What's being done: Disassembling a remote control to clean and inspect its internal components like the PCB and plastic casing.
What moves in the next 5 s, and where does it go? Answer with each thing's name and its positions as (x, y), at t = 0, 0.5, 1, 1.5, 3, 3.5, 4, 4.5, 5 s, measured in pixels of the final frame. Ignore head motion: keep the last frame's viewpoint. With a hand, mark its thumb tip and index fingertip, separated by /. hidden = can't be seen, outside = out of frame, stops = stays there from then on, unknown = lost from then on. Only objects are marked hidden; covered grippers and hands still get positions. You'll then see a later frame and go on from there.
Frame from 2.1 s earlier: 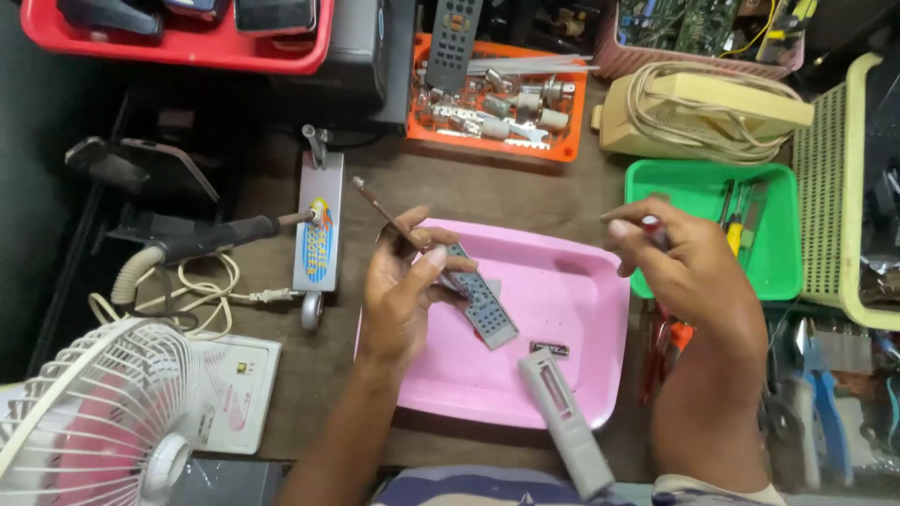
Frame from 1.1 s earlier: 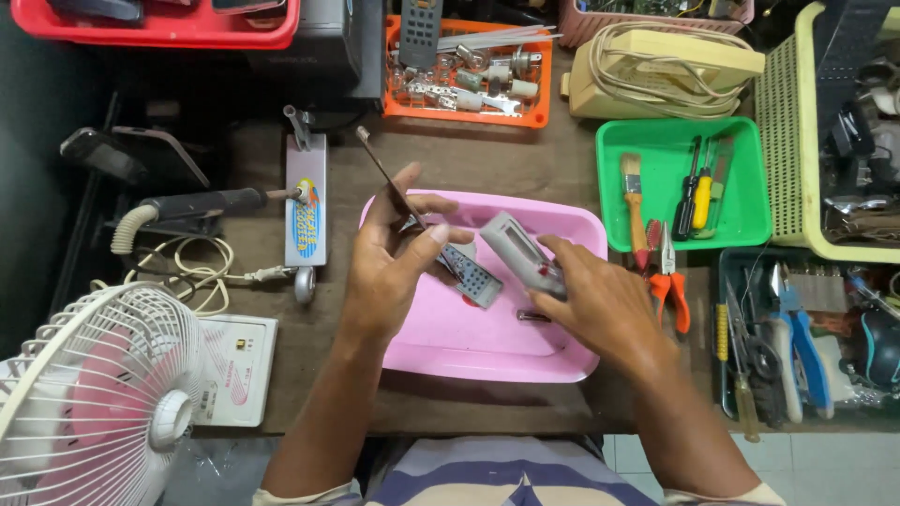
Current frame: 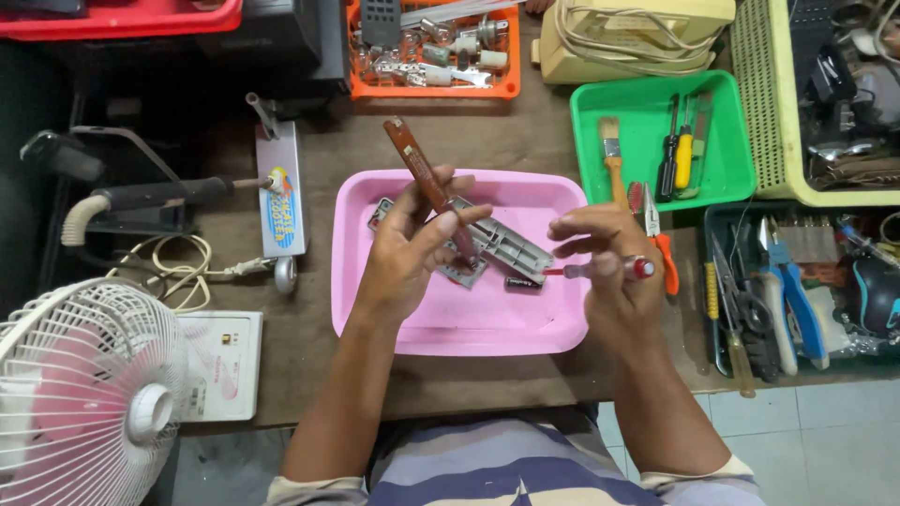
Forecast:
brown remote circuit board: (430, 188) (464, 175) (472, 211) (466, 214) (464, 224) (462, 225) (445, 224) (447, 236) (444, 237)
clear red tester screwdriver: (602, 268) (555, 226) (575, 241) (581, 250) (586, 259) (584, 261) (631, 247) (588, 275) (575, 278)
left hand: (449, 217)/(448, 171) (494, 208)/(482, 152) (503, 235)/(498, 197) (497, 234)/(494, 205) (491, 239)/(488, 212) (494, 243)/(485, 208) (478, 233)/(466, 210) (487, 243)/(467, 218) (489, 243)/(467, 219)
right hand: (605, 258)/(560, 225) (510, 242)/(525, 187) (519, 249)/(529, 207) (526, 252)/(539, 208) (540, 236)/(541, 228) (544, 231)/(539, 225) (641, 239)/(605, 220) (555, 245)/(562, 240) (549, 252)/(556, 246)

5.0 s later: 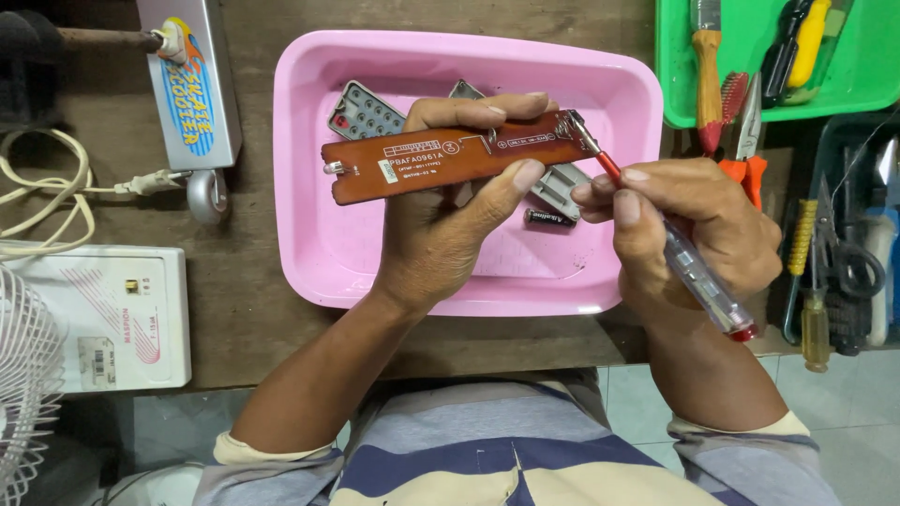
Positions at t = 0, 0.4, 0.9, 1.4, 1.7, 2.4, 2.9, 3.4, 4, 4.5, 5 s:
brown remote circuit board: (453, 156) (460, 161) (461, 159) (490, 172) (496, 188) (499, 187) (499, 166) (501, 179) (515, 178) (522, 187) (523, 190)
clear red tester screwdriver: (668, 236) (648, 249) (661, 246) (644, 278) (636, 282) (673, 272) outside (641, 209) (657, 196) (656, 191) (674, 188)
left hand: (530, 170)/(496, 123) (533, 173)/(500, 126) (535, 177)/(509, 121) (552, 188)/(531, 109) (549, 203)/(527, 120) (553, 200)/(530, 114) (554, 208)/(556, 126) (547, 242)/(528, 75) (539, 237)/(546, 99) (521, 232)/(573, 162) (513, 228)/(572, 150)
right hand: (629, 189)/(638, 178) (602, 201)/(614, 189) (618, 190)/(624, 181) (595, 240)/(614, 225) (587, 250)/(602, 232) (643, 243)/(640, 210) outside/(789, 90) (565, 180)/(528, 163) (566, 182)/(546, 180) (563, 179)/(540, 178) (573, 167)/(542, 153)

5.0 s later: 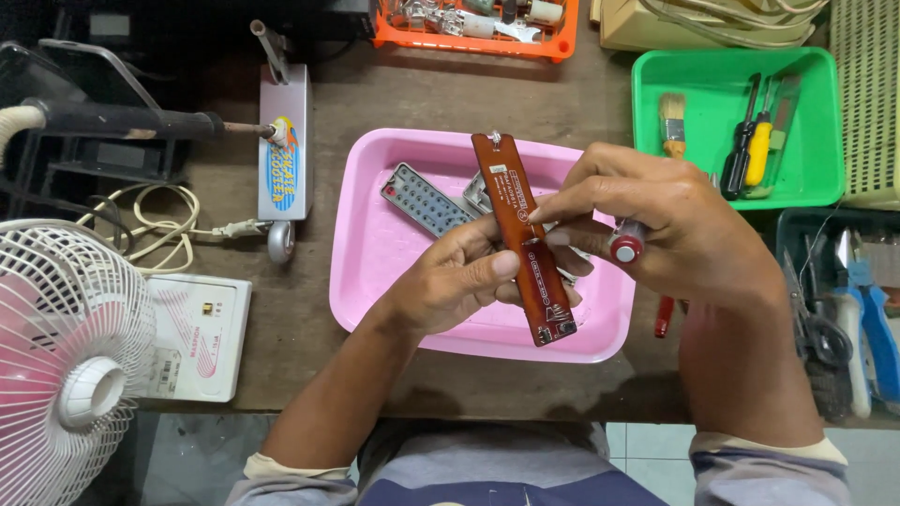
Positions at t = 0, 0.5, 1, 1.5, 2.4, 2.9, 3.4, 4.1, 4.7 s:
brown remote circuit board: (523, 239) (523, 236) (492, 201) (473, 191) (464, 185) (459, 185) (401, 155) (407, 164) (431, 167)
clear red tester screwdriver: (627, 240) (630, 249) (623, 221) (585, 204) (579, 145) (575, 145) (539, 141) (518, 184) hidden
left hand: (514, 262)/(561, 216) (510, 259)/(555, 200) (511, 249)/(526, 169) (499, 224)/(494, 153) (455, 196)/(462, 141) (449, 195)/(457, 139) (406, 170)/(393, 127) (417, 171)/(411, 144) (427, 180)/(430, 150)
right hand: (559, 224)/(536, 214) (556, 239)/(541, 227) (574, 222)/(558, 193) (565, 230)/(556, 165) (561, 187)/(551, 159) (557, 189)/(554, 159) (546, 158)/(546, 143) (530, 201)/(518, 169) (530, 183)/(529, 174)

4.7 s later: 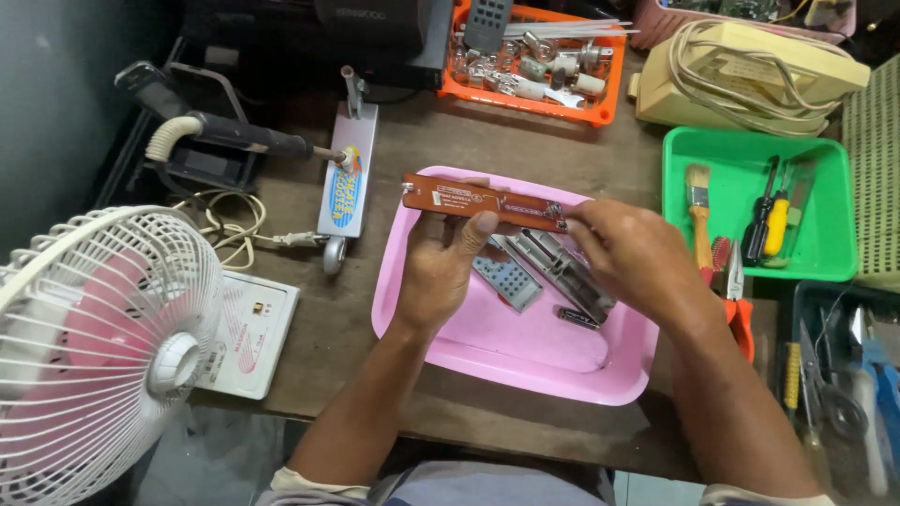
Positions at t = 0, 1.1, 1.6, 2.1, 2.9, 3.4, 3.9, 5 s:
brown remote circuit board: (485, 204) (616, 203) (608, 200) (606, 205) (621, 212) (642, 200) (715, 180) (639, 208)
gray remote back casing: (560, 273) (571, 273) (585, 280) (585, 280) (585, 280) (569, 296) (562, 272) (571, 234)
left hand: (487, 214)/(488, 189) (517, 264)/(530, 215) outside outside (579, 242)/(591, 190) (525, 267)/(545, 220) (497, 256)/(495, 244) (572, 264)/(581, 219)
right hand: (570, 228)/(568, 220) (627, 237)/(663, 211) (615, 239)/(657, 213) (611, 247)/(652, 221) (615, 252)/(643, 250) (623, 245)/(638, 231) (677, 219)/(690, 207) (662, 236)/(611, 233)

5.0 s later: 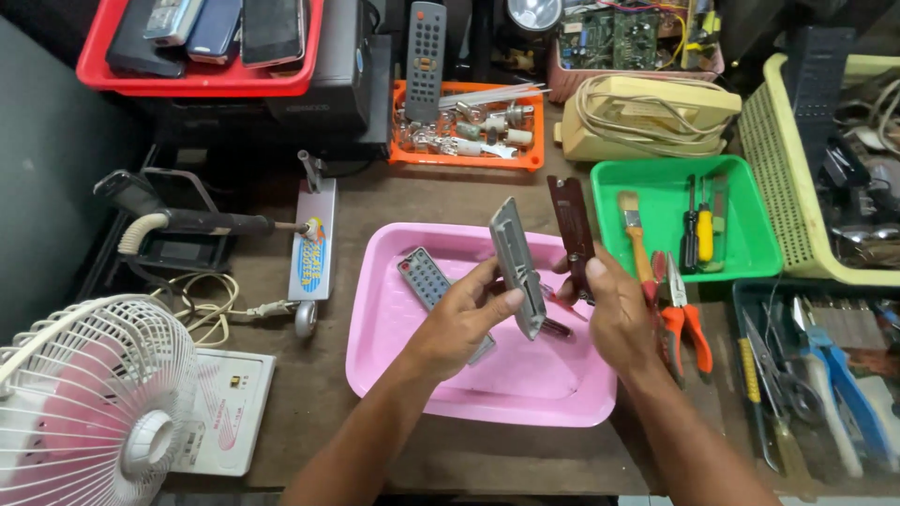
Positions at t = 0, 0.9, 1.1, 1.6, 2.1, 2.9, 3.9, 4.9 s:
brown remote circuit board: (574, 236) (520, 261) (514, 260) (503, 263) (526, 256) (472, 250) (487, 282) hidden
gray remote back casing: (516, 267) (505, 284) (505, 284) (496, 279) (507, 266) (517, 280) (518, 270) (510, 274)
left hand: (522, 294)/(526, 253) (515, 303)/(522, 263) (516, 298)/(524, 262) (519, 301)/(511, 269) (495, 277)/(501, 263) (495, 280)/(496, 276) (504, 287)/(499, 254) (498, 286)/(507, 270)
right hand: (596, 258)/(557, 262) (557, 298)/(556, 270) (543, 303)/(542, 278) (524, 301)/(524, 276) (549, 291)/(532, 276) (551, 292)/(526, 271) (529, 321)/(549, 261) (522, 323)/(546, 267)

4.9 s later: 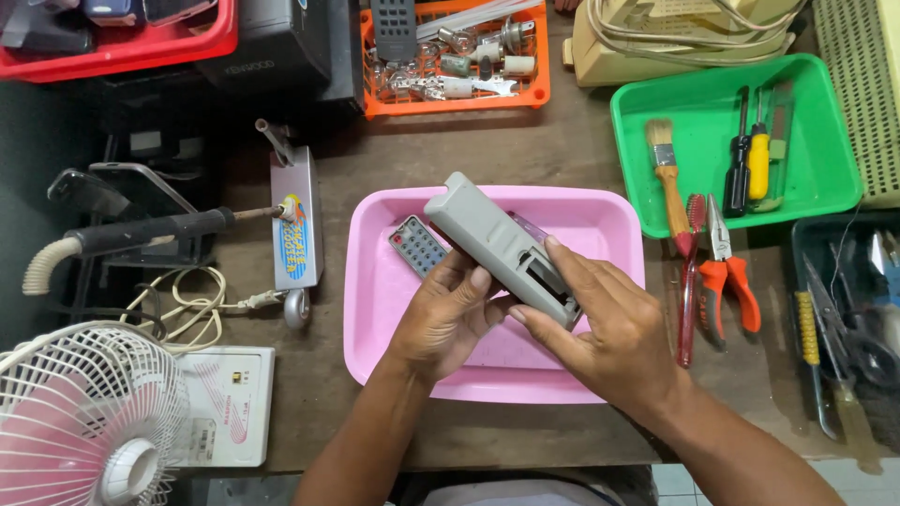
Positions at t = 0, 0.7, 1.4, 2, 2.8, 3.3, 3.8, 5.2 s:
gray remote back casing: (503, 250) (504, 256) (500, 260) (500, 261) (496, 259) (470, 249) (453, 245) (468, 257)
clear red tester screwdriver: (532, 229) (532, 229) (532, 229) (532, 229) (532, 229) (532, 229) (532, 229) (545, 306)
left hand: (490, 265)/(500, 243) (490, 278)/(509, 246) (487, 275)/(506, 233) (485, 273)/(506, 232) (489, 273)/(504, 230) (467, 268)/(455, 208) (452, 261)/(438, 204) (481, 274)/(479, 245)
right hand: (521, 307)/(545, 240) (513, 310)/(558, 248) (510, 314)/(550, 255) (511, 314)/(551, 256) (508, 310)/(543, 253) (564, 261)/(543, 232) (570, 251)/(556, 221) (518, 315)/(529, 290)

